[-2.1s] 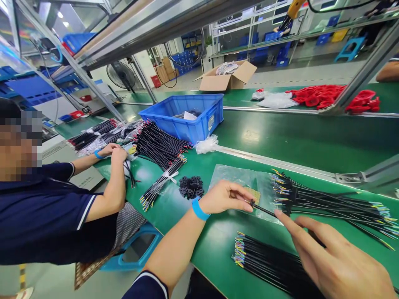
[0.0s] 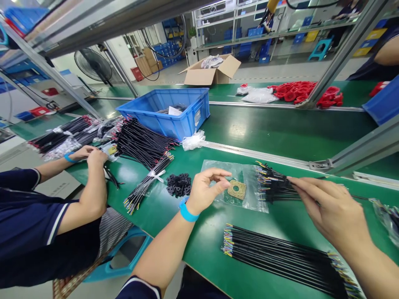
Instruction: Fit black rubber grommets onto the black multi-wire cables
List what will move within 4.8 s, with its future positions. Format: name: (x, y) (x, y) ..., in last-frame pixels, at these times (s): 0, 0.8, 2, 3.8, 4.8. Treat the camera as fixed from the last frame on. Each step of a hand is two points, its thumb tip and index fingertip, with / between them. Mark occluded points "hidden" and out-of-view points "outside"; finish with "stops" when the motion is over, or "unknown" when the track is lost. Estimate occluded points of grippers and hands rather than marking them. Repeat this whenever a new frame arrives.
black multi-wire cable: hidden hidden (281, 240) (281, 224) (297, 227)
left hand: (232, 182)/(230, 176) (226, 173)/(224, 172) (210, 212)/(210, 198) (191, 192)/(191, 185) (197, 217)/(196, 217)
right hand: (298, 188)/(289, 179) (274, 198)/(275, 171) (264, 236)/(260, 232) (272, 227)/(268, 214) (272, 211)/(257, 204)

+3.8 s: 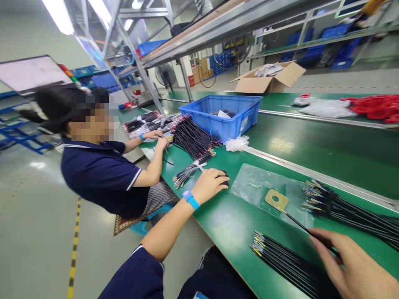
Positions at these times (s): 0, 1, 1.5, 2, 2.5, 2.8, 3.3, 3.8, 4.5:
black multi-wire cable: (330, 248) (353, 264) (356, 259) (380, 262) (373, 263) (377, 273) (378, 280) (370, 280) (375, 275)
black rubber grommet: hidden (228, 207) (245, 201) (299, 200) (297, 205) (302, 216) (309, 227) (314, 240) (316, 238)
left hand: (227, 186)/(228, 181) (229, 209)/(227, 209) (247, 201)/(248, 200) (301, 197)/(296, 196) (300, 206)/(298, 204) (306, 217)/(300, 213) (314, 231)/(313, 228) (316, 243)/(316, 240) (321, 243)/(311, 237)
right hand: (316, 244)/(313, 234) (319, 235)/(299, 221) (337, 241)/(321, 223) (355, 249)/(337, 227) (356, 257)/(336, 225) (349, 252)/(330, 232) (338, 249)/(326, 238) (331, 247)/(317, 242) (337, 249)/(328, 241)

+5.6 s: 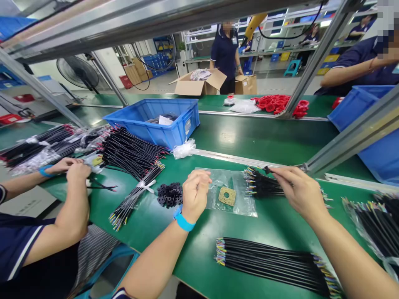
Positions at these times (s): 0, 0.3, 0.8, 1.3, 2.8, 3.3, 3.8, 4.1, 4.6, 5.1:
black multi-wire cable: hidden hidden hidden (268, 244) (275, 229) (274, 225) (277, 229) (274, 230) (287, 237) (282, 237)
black rubber grommet: hidden hidden hidden hidden (195, 189) (222, 188) (227, 197) (229, 196) (240, 214) (242, 220)
left hand: (207, 175)/(209, 190) (200, 174)/(209, 192) (184, 172)/(184, 174) (179, 186)/(178, 185) (196, 195)/(200, 190) (224, 193)/(222, 188) (230, 198)/(228, 195) (232, 199)/(229, 195) (246, 221)/(241, 212) (249, 227)/(244, 218)
right hand: (276, 173)/(269, 169) (266, 169)/(260, 169) (267, 204)/(263, 193) (248, 242)/(246, 245) (261, 219)/(243, 205) (264, 216)/(251, 202) (274, 226)/(261, 210) (279, 236)/(259, 219) (268, 229)/(255, 220) (262, 226)/(256, 225)

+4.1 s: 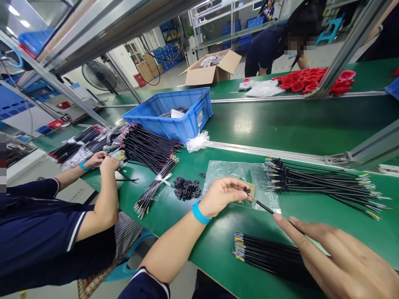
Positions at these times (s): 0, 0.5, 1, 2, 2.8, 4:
black multi-wire cable: (305, 234) (323, 243) (316, 243) (319, 247) (319, 244) (330, 243)
black rubber grommet: (247, 191) (261, 211) (264, 218) (270, 222) (280, 222) (283, 219)
left hand: (252, 195)/(247, 189) (269, 220)/(261, 209) (273, 227)/(266, 216) (279, 234)/(267, 219) (234, 191)/(229, 174) (220, 173)/(219, 166)
right hand: (311, 241)/(286, 221) (297, 231)/(281, 220) (289, 227)/(281, 225) (285, 229)/(278, 226) (294, 231)/(290, 227) (294, 225)/(290, 224)

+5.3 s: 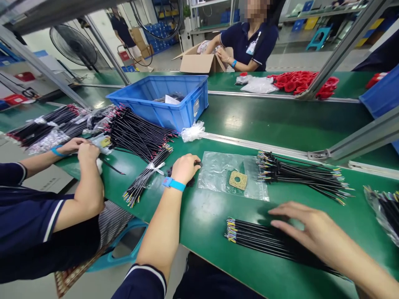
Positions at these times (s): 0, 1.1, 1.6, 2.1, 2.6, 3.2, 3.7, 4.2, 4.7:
black multi-wire cable: hidden (287, 210) (293, 212) (298, 217) (289, 223) (296, 216) (293, 219) (300, 219) (292, 216)
black rubber grommet: (198, 164) (206, 167) (208, 170) (211, 173) (211, 173) (211, 173) (211, 173) (211, 173) hidden
left hand: (197, 166)/(200, 162) (206, 172)/(209, 169) (250, 192)/(244, 188) (250, 198)/(251, 185) (246, 188)/(246, 187) (247, 190)/(244, 188) (248, 197)/(239, 192) (248, 191)/(245, 194) (245, 196)/(242, 195)
right hand: (273, 219)/(268, 212) (265, 199)/(261, 196) (273, 203)/(268, 201) (276, 208)/(270, 204) (269, 208)/(265, 203) (276, 208)/(268, 201) (280, 208)/(269, 202) (279, 207)/(269, 201) (274, 207)/(265, 201)

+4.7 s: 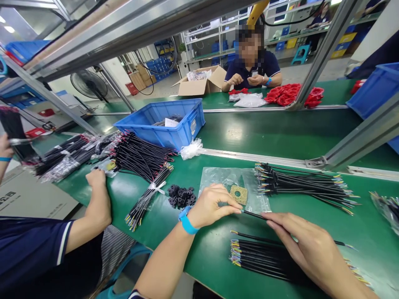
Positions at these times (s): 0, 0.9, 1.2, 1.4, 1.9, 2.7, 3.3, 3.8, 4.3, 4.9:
black multi-wire cable: (293, 232) (291, 217) (291, 221) (297, 224) (293, 228) (302, 231) (302, 235) (297, 244) (296, 246) (293, 226)
black rubber grommet: hidden hidden (207, 189) (209, 186) (235, 189) (240, 198) (250, 211) (254, 216) (259, 222) (251, 211)
left hand: (244, 212)/(242, 211) (209, 186)/(208, 182) (206, 193)/(210, 191) (208, 189)/(212, 187) (238, 193)/(233, 187) (245, 204)/(239, 196) (256, 221)/(248, 210) (262, 227)/(255, 218) (264, 234)/(260, 218) (261, 226)/(255, 206)
right hand: (273, 222)/(264, 217) (263, 209)/(258, 204) (263, 210)/(255, 206) (268, 211)/(257, 204) (278, 217)/(263, 202) (294, 226)/(266, 206) (275, 223)/(268, 218) (271, 228)/(264, 226) (269, 229)/(262, 225) (275, 220)/(269, 213)

